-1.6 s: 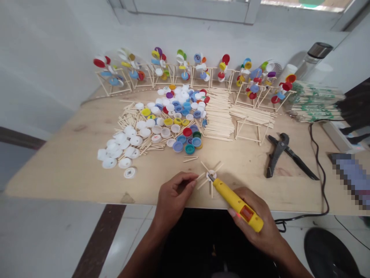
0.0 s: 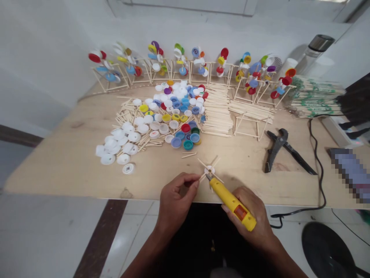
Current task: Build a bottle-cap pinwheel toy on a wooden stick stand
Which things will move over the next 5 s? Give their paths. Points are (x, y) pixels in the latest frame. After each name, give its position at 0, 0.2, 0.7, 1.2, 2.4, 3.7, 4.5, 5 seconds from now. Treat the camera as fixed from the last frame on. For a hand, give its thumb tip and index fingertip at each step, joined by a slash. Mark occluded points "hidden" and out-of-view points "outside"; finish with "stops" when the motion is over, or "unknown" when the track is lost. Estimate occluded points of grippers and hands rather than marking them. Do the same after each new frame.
yellow hot glue gun: (231, 202) (230, 202) (229, 204) (259, 187) (284, 170) stops
short wooden stick: (202, 177) (201, 177) (201, 177) (199, 173) (197, 167) (202, 172) stops
left hand: (197, 183)/(200, 181) (197, 183)/(200, 182) (198, 182)/(200, 181) (194, 180)/(195, 178) (193, 175)/(193, 172) (195, 177)/(200, 174) stops
right hand: (226, 205)/(232, 210) (226, 205)/(232, 210) (226, 207)/(233, 212) (253, 192)/(254, 188) (240, 193)/(235, 180) (213, 193)/(208, 181) stops

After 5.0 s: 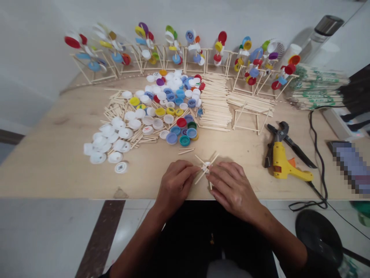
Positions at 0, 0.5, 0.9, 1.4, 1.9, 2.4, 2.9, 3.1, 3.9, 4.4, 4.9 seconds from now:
short wooden stick: (201, 168) (201, 169) (201, 169) (202, 168) (202, 168) (195, 169) (197, 170) (201, 175) stops
short wooden stick: (186, 152) (186, 152) (186, 152) (186, 152) (186, 152) (186, 152) (186, 152) (186, 152) (189, 152) (189, 160) (183, 167)
left hand: (195, 173)/(200, 172) (196, 173)/(201, 172) (196, 173)/(201, 172) (195, 171)/(201, 171) (195, 171)/(202, 170) (182, 178)/(187, 170) (193, 175)/(197, 161) (194, 178)/(198, 166) (183, 158)/(185, 158) (184, 160)/(184, 164) (179, 173)/(177, 173)
right hand: (212, 190)/(207, 178) (212, 190)/(206, 178) (213, 189)/(206, 178) (212, 190)/(206, 178) (212, 189)/(206, 178) (215, 189)/(206, 179) (232, 194)/(224, 183) (236, 194)/(229, 182) (245, 184)/(240, 175) (244, 184)/(238, 175) (285, 176)/(287, 162)

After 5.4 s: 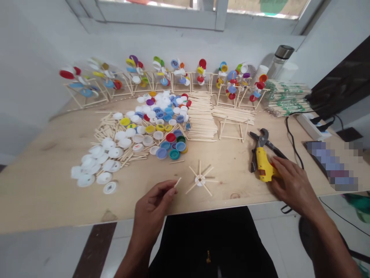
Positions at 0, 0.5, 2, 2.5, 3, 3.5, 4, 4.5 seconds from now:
yellow hot glue gun: (266, 166) (271, 171) (218, 214) (219, 213) (218, 214) (249, 187) (248, 182) (248, 182)
short wooden stick: (177, 182) (178, 185) (183, 190) (183, 190) (183, 191) (189, 182) (193, 180) (193, 179)
left hand: (175, 190)/(174, 185) (178, 192)/(179, 187) (181, 199)/(181, 194) (181, 199)/(182, 195) (180, 200)/(181, 194) (183, 188)/(187, 187) (187, 185)/(191, 186) (187, 184)/(190, 186)
right hand: (274, 177)/(271, 159) (268, 181)/(268, 170) (217, 215)/(219, 219) (217, 213)/(221, 219) (217, 213)/(220, 218) (238, 193)/(238, 190) (237, 190)/(236, 185) (236, 190)/(236, 183)

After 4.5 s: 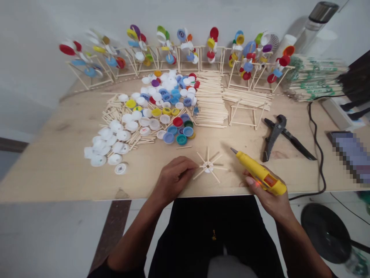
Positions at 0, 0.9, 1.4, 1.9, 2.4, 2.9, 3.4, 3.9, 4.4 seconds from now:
yellow hot glue gun: (260, 172) (260, 172) (259, 172) (258, 173) (258, 173) (257, 172) (258, 173) (241, 193) (233, 201)
short wooden stick: (184, 148) (184, 148) (184, 148) (185, 148) (184, 155) (195, 188) (192, 168) (197, 170) (199, 173)
left hand: (194, 170)/(198, 172) (194, 169)/(198, 172) (194, 170)/(199, 171) (178, 154)/(182, 152) (178, 156)/(178, 161) (188, 190)/(190, 194) (187, 175)/(189, 178) (194, 177)/(193, 175) (198, 179)/(195, 179)
right hand: (246, 179)/(246, 172) (246, 179)/(245, 173) (246, 179)/(245, 174) (246, 180)/(245, 174) (246, 179)/(245, 174) (245, 180)/(244, 174) (245, 180)/(244, 175) (232, 197)/(233, 193) (229, 201)/(231, 204)

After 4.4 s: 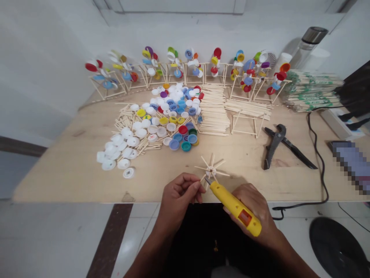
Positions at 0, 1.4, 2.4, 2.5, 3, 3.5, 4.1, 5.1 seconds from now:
yellow hot glue gun: (234, 207) (237, 205) (287, 159) (285, 158) (283, 162) stops
right hand: (231, 207)/(232, 209) (233, 203)/(240, 210) (286, 161)/(286, 160) (286, 161)/(285, 158) (290, 174)/(287, 157) (278, 177)/(279, 160) (261, 184)/(258, 169) (227, 182)/(219, 173)

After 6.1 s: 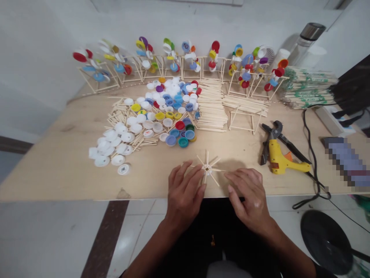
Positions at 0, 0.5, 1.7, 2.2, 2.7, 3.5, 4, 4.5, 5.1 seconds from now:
yellow hot glue gun: (281, 160) (281, 160) (279, 159) (279, 157) (279, 158) (256, 178) (240, 184) (226, 182) (225, 179)
left hand: (200, 185)/(206, 172) (211, 193)/(214, 173) (205, 187)/(201, 192) (194, 177)/(193, 180) (193, 175)/(195, 176) (203, 185)/(201, 177) (191, 181)/(195, 178) (194, 178)/(198, 177) (194, 176)/(198, 175)
right hand: (232, 188)/(223, 177) (238, 183)/(230, 174) (289, 169)/(288, 157) (287, 169)/(285, 154) (287, 168)/(286, 157) (252, 185)/(249, 177) (238, 192)/(241, 192) (229, 190)/(238, 193) (229, 189)/(238, 192)

